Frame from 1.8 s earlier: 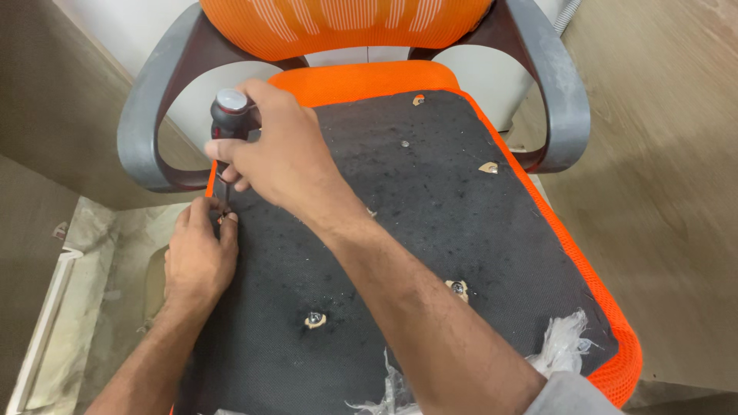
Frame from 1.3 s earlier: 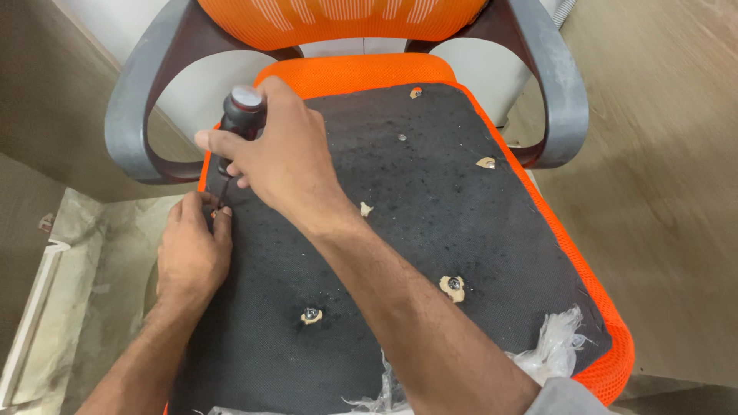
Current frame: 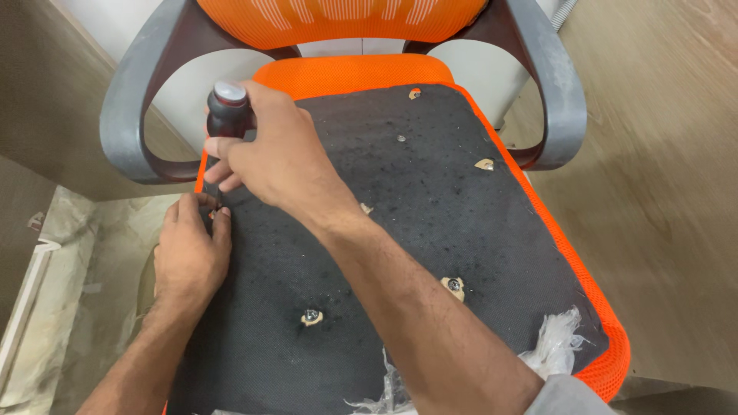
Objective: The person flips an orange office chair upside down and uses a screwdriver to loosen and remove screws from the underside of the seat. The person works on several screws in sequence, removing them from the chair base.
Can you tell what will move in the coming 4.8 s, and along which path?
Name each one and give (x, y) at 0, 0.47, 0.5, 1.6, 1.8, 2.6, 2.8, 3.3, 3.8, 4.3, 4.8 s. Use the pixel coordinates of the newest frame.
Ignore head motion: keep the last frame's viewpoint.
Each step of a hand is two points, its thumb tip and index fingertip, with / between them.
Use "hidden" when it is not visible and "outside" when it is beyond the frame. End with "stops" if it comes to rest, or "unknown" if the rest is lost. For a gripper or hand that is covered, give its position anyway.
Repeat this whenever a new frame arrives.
right hand: (206, 138)/(223, 111) (209, 138)/(235, 110) (209, 137)/(235, 105) (200, 144)/(230, 101) (202, 141)/(234, 112) (204, 143)/(221, 109) (202, 147)/(233, 117) (192, 147)/(210, 115) (204, 151)/(231, 118) (199, 147)/(222, 115) (198, 152)/(225, 119)

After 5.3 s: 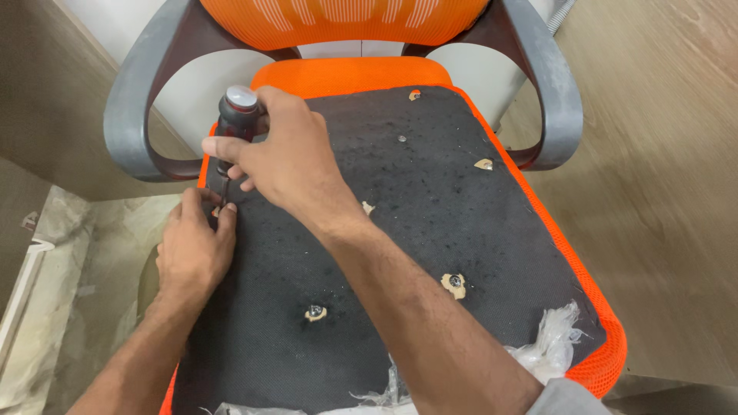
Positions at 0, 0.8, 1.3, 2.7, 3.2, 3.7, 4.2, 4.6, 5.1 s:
red and black screwdriver: (233, 138) (357, 101) (552, 179) (601, 165) (605, 161) (595, 195) (572, 182) (668, 83) outside
orange seat cushion with black underside: (382, 241) (377, 231) (372, 227) (353, 228) (341, 239) (340, 257) (348, 262) (358, 273) (349, 279)
left hand: (232, 208)/(210, 201) (229, 199)/(194, 193) (202, 193)/(176, 216) (139, 157)/(122, 183) (105, 168)/(101, 205) (133, 204)/(118, 194) (346, 247)/(328, 173) (457, 251)/(425, 173) (467, 259)/(437, 185)
right hand: (213, 143)/(233, 117) (325, 82)/(342, 91) (507, 185)/(548, 189) (532, 185)/(593, 202) (532, 197)/(594, 205) (520, 227)/(581, 218) (526, 225)/(573, 197) (618, 67)/(618, 71) outside

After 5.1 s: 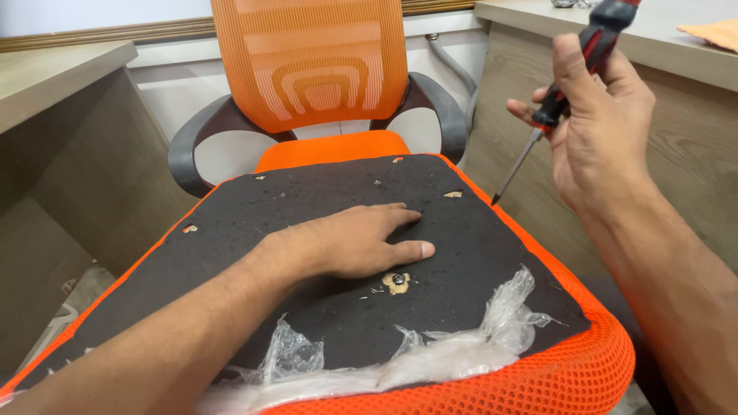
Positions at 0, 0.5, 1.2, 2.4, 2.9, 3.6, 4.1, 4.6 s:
red and black screwdriver: (565, 90) (500, 116) (530, 119) (503, 119) (509, 122) (512, 119) (514, 121) (511, 115)
orange seat cushion with black underside: (330, 256) (329, 257) (343, 247) (333, 266) (330, 261) stops
left hand: (426, 252)/(410, 214) (499, 254)/(460, 225) (603, 326)/(541, 312) (468, 243)/(467, 212) (468, 240)/(471, 217) (473, 233)/(469, 209) stops
right hand: (559, 43)/(554, 59) (504, 80)/(501, 77) (545, 72)/(543, 82) (496, 102)/(498, 93) (501, 106)/(507, 96) (504, 104)/(514, 91) (506, 106)/(516, 92) (500, 102)/(513, 89)

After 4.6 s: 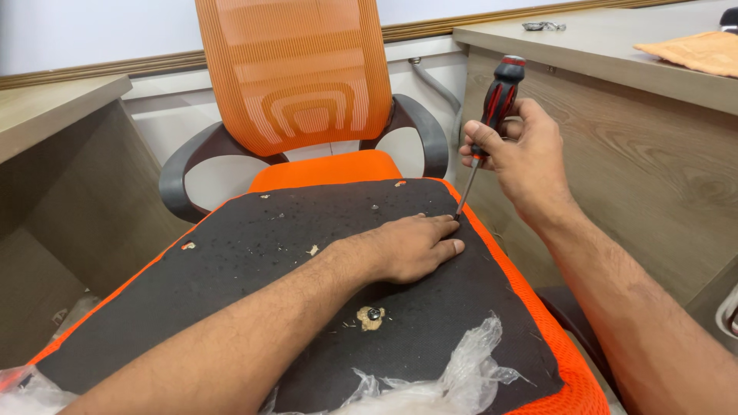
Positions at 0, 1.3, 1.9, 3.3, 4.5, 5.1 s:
red and black screwdriver: (485, 136) (472, 131) (469, 134) (462, 138) (470, 142) (473, 141)
right hand: (473, 124)/(486, 112) (469, 127)/(462, 118) (454, 141)/(462, 126) (451, 143)/(452, 139) (462, 145)/(464, 133) (468, 146)/(459, 136)

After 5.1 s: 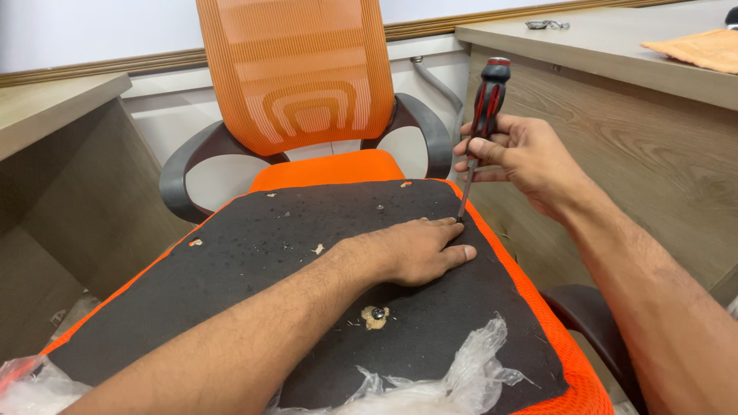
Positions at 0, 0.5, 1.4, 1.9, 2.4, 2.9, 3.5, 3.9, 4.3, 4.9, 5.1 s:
red and black screwdriver: (479, 137) (458, 138) (465, 138) (476, 136) (467, 138) (481, 136) (480, 138) (475, 137) (470, 137) (484, 138) (474, 138)
right hand: (473, 141)/(464, 132) (453, 146)/(453, 129) (455, 88)/(458, 117) (463, 95)/(475, 114) (458, 132)/(465, 123) (469, 124)/(473, 113) (470, 81)/(473, 107) (468, 87)/(476, 105) (457, 123)/(466, 116) (482, 119)/(473, 120) (461, 120)/(459, 125)

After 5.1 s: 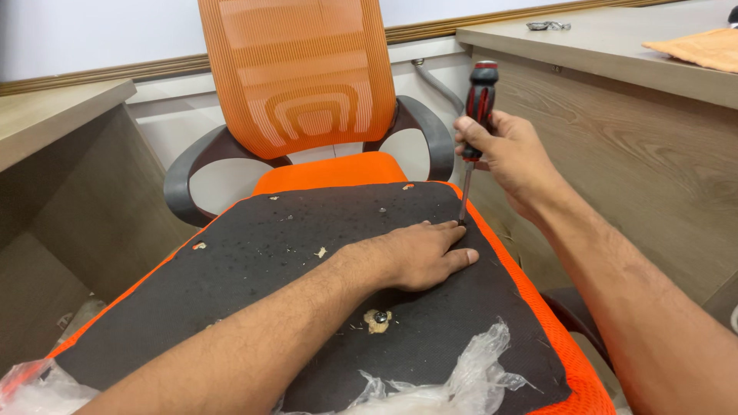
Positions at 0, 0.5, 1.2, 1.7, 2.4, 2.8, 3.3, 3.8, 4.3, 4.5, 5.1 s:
red and black screwdriver: (474, 141) (467, 141) (474, 141) (475, 140) (480, 141) (479, 140) (483, 140) (490, 139) (475, 139) (470, 142) (479, 140)
right hand: (462, 123)/(459, 128) (463, 124)/(455, 129) (465, 140)/(461, 129) (466, 135)/(468, 133) (474, 132)/(471, 124) (475, 128)/(470, 126) (478, 129)/(474, 129) (477, 124)/(481, 119) (472, 123)/(470, 118) stops

